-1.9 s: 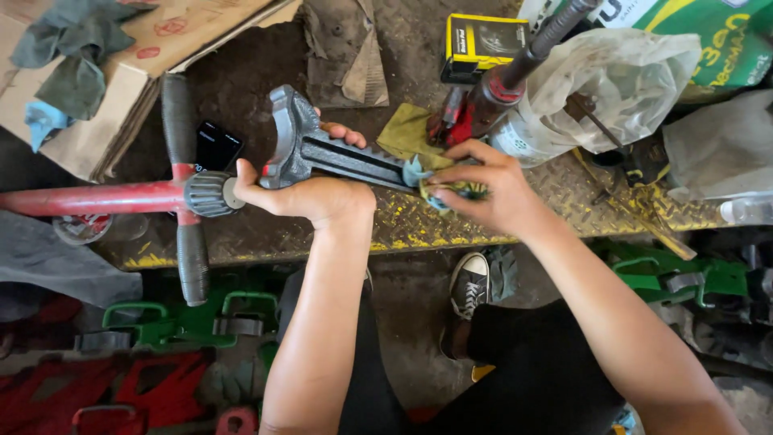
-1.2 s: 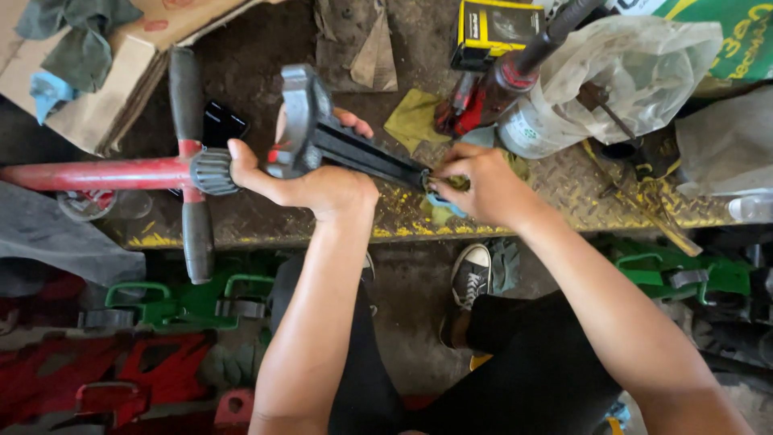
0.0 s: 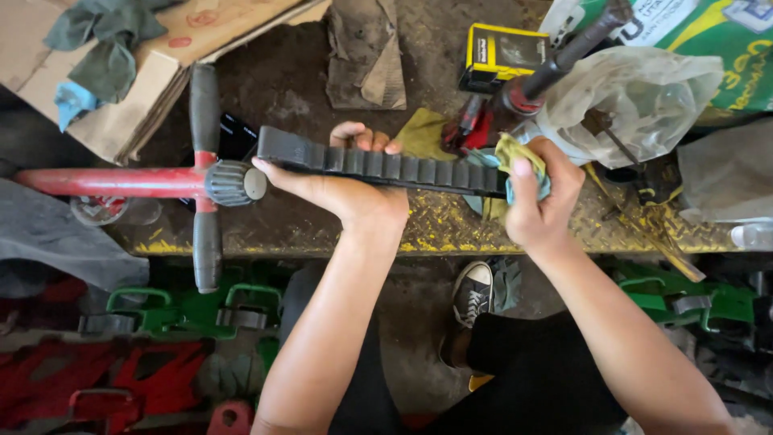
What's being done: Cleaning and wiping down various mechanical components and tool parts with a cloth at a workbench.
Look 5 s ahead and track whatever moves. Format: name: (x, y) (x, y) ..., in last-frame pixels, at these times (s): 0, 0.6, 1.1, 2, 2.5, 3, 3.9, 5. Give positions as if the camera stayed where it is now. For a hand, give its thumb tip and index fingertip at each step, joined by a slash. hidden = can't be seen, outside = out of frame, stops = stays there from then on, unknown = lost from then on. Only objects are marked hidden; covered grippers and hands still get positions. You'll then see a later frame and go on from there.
black toothed jack stand ratchet bar: (374, 167) (367, 169) (358, 164) (379, 155) (349, 149) (345, 145) (490, 144) (370, 146)
yellow and blue wiping rag bunch: (517, 169) (508, 188) (487, 187) (508, 214) (503, 197) (492, 214) (526, 196) (448, 244)
left hand: (259, 177)/(346, 141) (261, 150)/(344, 142) (240, 181)/(347, 120) (277, 132)/(389, 119) (237, 145)/(348, 110) (230, 159)/(350, 111) (469, 193)/(476, 163) (261, 119)/(371, 130)
right hand: (515, 159)/(511, 167) (511, 185)/(503, 178) (482, 166)/(473, 182) (542, 191)/(514, 171) (490, 214)/(508, 171) (493, 234)/(482, 210) (501, 194)/(515, 182) (457, 270)/(433, 229)

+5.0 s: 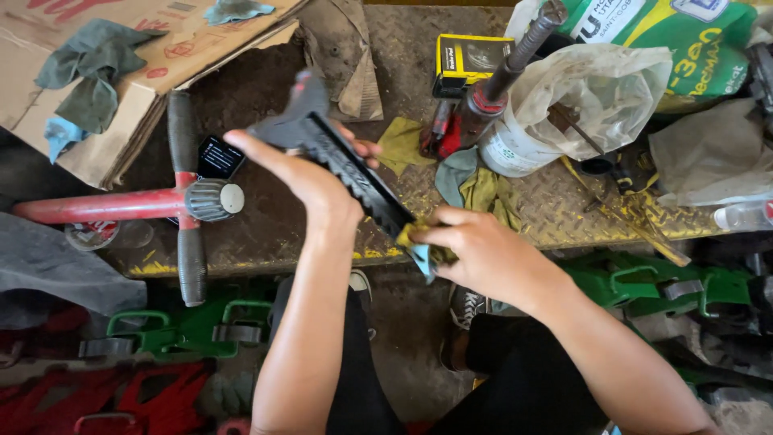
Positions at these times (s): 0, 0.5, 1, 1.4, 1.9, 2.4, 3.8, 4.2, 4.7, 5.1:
black toothed jack stand ratchet bar: (338, 160) (354, 151) (436, 212) (437, 204) (440, 195) (473, 197) (450, 184) (436, 228) (436, 238) (430, 248)
yellow and blue wiping rag bunch: (425, 248) (426, 211) (475, 164) (472, 159) (477, 138) (486, 148) (485, 170) (480, 193) (487, 192) (467, 215)
left hand: (230, 144)/(338, 145) (270, 159)/(364, 156) (391, 151)/(448, 142) (388, 154)/(452, 155) (411, 152)/(453, 180) (452, 224)/(471, 187) (444, 234)/(452, 186) (422, 253)/(425, 177) (416, 245)/(431, 192) (428, 227)/(435, 186)
right hand: (436, 272)/(409, 234) (428, 236)/(411, 199) (462, 168)/(467, 144) (457, 170)/(465, 146) (479, 149)/(481, 122) (502, 159)/(484, 154) (459, 165)/(462, 172) (454, 205)/(459, 184) (450, 219)/(458, 198) (445, 233)/(470, 205)

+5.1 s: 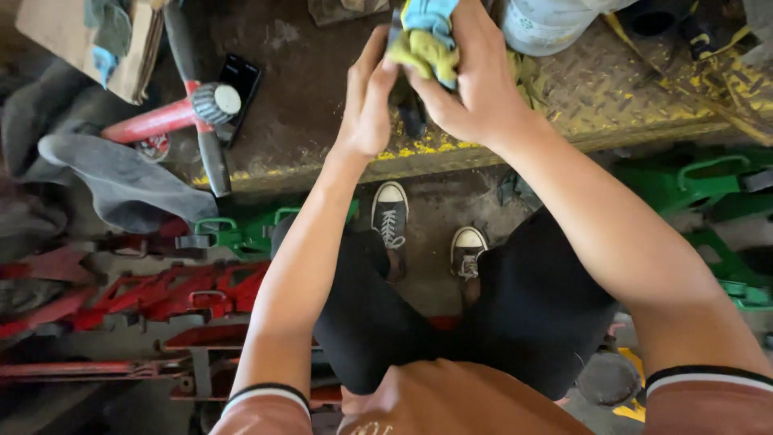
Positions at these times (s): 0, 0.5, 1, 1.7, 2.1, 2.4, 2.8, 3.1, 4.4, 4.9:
black toothed jack stand ratchet bar: (406, 97) (388, 63) (360, 75) (390, 77) (395, 78) (393, 80) (385, 88) (385, 88) (405, 75) (441, 55)
yellow and blue wiping rag bunch: (426, 42) (419, 73) (438, 31) (444, 42) (446, 37) (448, 37) (452, 46) (433, 34) (450, 27) (441, 128)
left hand: (390, 64)/(411, 31) (382, 36)/(398, 20) (377, 37)/(377, 67) (366, 52)/(379, 71) (369, 53)/(380, 71) (369, 53)/(380, 67) (331, 84)/(356, 45) (304, 41)/(257, 42) (317, 49)/(303, 21) (442, 70)/(427, 22)
right hand: (410, 70)/(425, 28) (402, 120)/(401, 45) (415, 61)/(416, 47) (435, 67)/(430, 43) (434, 45)/(404, 52) (441, 36)/(414, 62) (393, 59)/(403, 58) (387, 59)/(406, 75) (403, 47)/(412, 56) (453, 38)/(431, 44)

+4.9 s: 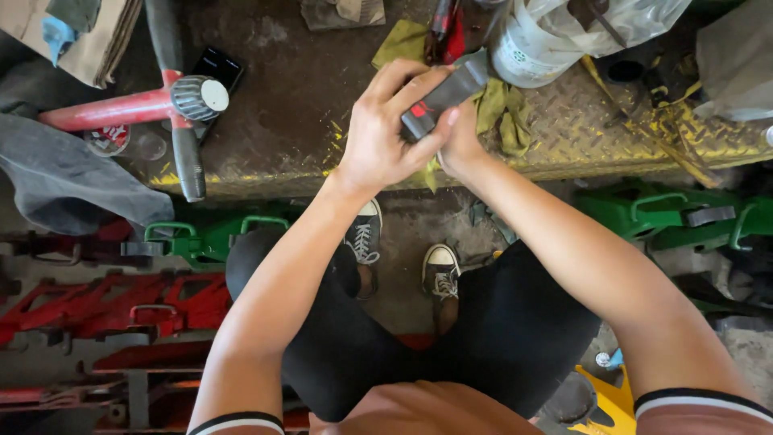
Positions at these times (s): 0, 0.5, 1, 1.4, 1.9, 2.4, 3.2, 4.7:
black toothed jack stand ratchet bar: (444, 97) (420, 98) (357, 100) (313, 102) (321, 57) (326, 56) (375, 116) (379, 149)
yellow and blue wiping rag bunch: (435, 163) (428, 141) (431, 167) (466, 85) (507, 90) (490, 110) (328, 63) (360, 52)
left hand: (451, 114)/(442, 68) (436, 112)/(424, 94) (335, 50)/(360, 70) (219, 58)/(276, 54) (134, 4)/(214, 2) outside/(252, 6) (275, 2)/outside (342, 49)/(381, 58)
right hand: (453, 80)/(430, 83) (407, 100)/(397, 96) (432, 107)/(423, 116) (467, 57)/(462, 85) (505, 80)/(504, 56) (484, 37)/(468, 49) (359, 74)/(331, 25) (360, 81)/(351, 46)

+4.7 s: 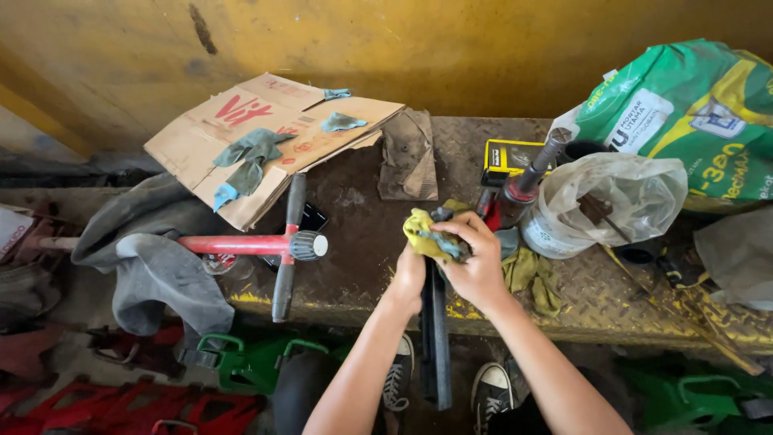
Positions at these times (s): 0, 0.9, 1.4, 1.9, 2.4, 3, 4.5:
black toothed jack stand ratchet bar: (434, 302) (433, 280) (466, 273) (470, 284) (414, 254) (427, 247) (434, 239)
yellow and blue wiping rag bunch: (432, 237) (461, 224) (468, 245) (466, 262) (432, 248) (448, 238) (465, 230)
left hand: (416, 228)/(443, 236) (428, 227)/(442, 239) (438, 241)/(455, 237) (435, 253)/(448, 259) (392, 254)/(408, 236) (412, 218)/(410, 224) (417, 212)/(422, 214)
right hand: (429, 254)/(428, 233) (481, 218)/(477, 211) (476, 243)/(476, 232) (464, 269)/(459, 257) (446, 250)/(443, 247) (465, 227)/(442, 235) (476, 215)/(461, 216)

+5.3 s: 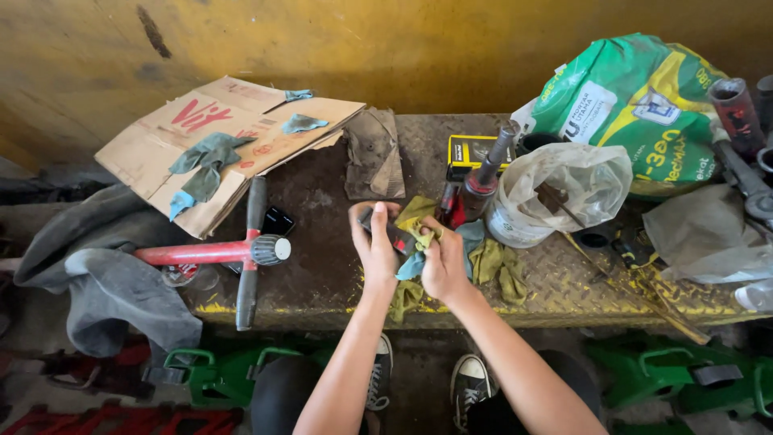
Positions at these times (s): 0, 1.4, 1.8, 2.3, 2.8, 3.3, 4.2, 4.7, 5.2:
black toothed jack stand ratchet bar: (391, 234) (426, 243) (424, 239) (420, 235) (443, 250) (443, 248) (427, 239) (430, 239) (436, 236)
yellow and blue wiping rag bunch: (415, 236) (438, 220) (442, 232) (438, 224) (446, 220) (462, 213) (465, 224) (455, 232) (468, 238)
left hand: (383, 207)/(388, 211) (437, 250)/(419, 195) (435, 259)/(424, 200) (434, 251)/(417, 199) (458, 267)/(427, 204) (446, 262)/(417, 195) (437, 247)/(405, 192) (434, 252)/(416, 196) (435, 259)/(412, 189)
right hand: (430, 237)/(419, 244) (449, 223)/(444, 212) (435, 229)/(439, 234) (441, 238)/(434, 204) (467, 223)/(457, 208) (475, 216)/(472, 209) (473, 216)/(471, 199) (439, 226)/(444, 213) (450, 227)/(451, 215)

